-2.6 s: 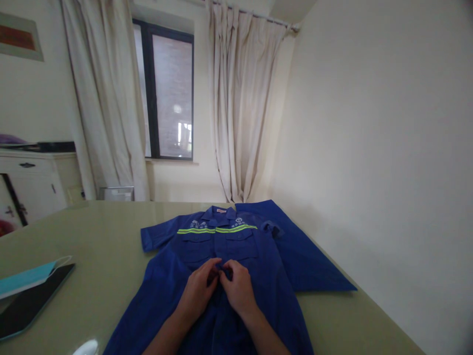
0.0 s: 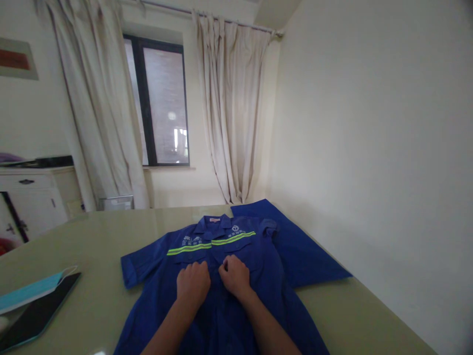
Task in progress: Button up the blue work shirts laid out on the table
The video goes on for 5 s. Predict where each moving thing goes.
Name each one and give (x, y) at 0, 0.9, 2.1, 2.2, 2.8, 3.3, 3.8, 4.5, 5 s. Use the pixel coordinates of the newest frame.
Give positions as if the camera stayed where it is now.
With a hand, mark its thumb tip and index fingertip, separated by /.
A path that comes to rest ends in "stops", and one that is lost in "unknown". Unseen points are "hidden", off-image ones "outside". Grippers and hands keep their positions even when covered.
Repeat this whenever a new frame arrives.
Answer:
blue work shirt with reflective stripe: (215, 286) (216, 286) (216, 290) (216, 291) (218, 291) (217, 292) (217, 292) (216, 310) (219, 301)
left hand: (202, 270)/(204, 273) (213, 272)/(218, 272) (210, 269)/(215, 273) (213, 268)/(216, 274) (215, 272)/(223, 276) (217, 272)/(217, 268) (210, 261)/(213, 256) (207, 272)/(209, 269) (213, 258)/(217, 261)
right hand: (225, 265)/(223, 268) (222, 266)/(218, 270) (220, 264)/(218, 266) (221, 261)/(220, 264) (222, 262)/(221, 266) (221, 265)/(219, 267) (226, 265)/(222, 258) (226, 255)/(223, 259) (220, 254)/(220, 248)

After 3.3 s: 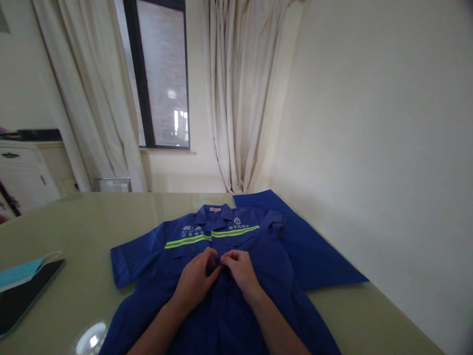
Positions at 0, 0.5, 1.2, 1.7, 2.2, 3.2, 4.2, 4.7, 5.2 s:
blue work shirt with reflective stripe: (217, 288) (217, 287) (216, 306) (219, 298) (216, 303) (216, 302) (216, 302) (216, 303) (221, 302)
left hand: (218, 267)/(218, 263) (210, 254)/(213, 248) (207, 265)/(209, 261) (214, 251)/(217, 254) (215, 254)/(220, 256) (210, 253)/(218, 250) (214, 252)/(220, 249) (215, 251)/(219, 247) (227, 258)/(225, 243)
right hand: (222, 259)/(220, 261) (228, 259)/(223, 251) (227, 247)/(224, 251) (222, 247)/(221, 240) (225, 255)/(219, 241) (221, 253)/(216, 249) (219, 248)/(219, 252) (247, 233)/(248, 229) (282, 225)/(286, 228)

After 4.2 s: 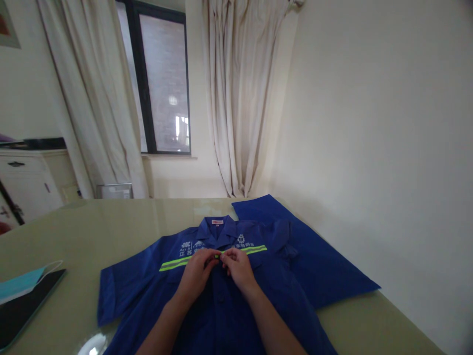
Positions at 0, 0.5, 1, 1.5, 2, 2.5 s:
left hand: (216, 259)/(221, 256) (217, 258)/(221, 254) (230, 265)/(227, 250) (215, 257)/(221, 252) (201, 251)/(205, 244) (132, 253)/(130, 257)
right hand: (221, 255)/(221, 259) (249, 239)/(250, 236) (284, 230)/(289, 234) (278, 216)/(278, 217) (236, 246)/(244, 235) (236, 246)/(244, 234)

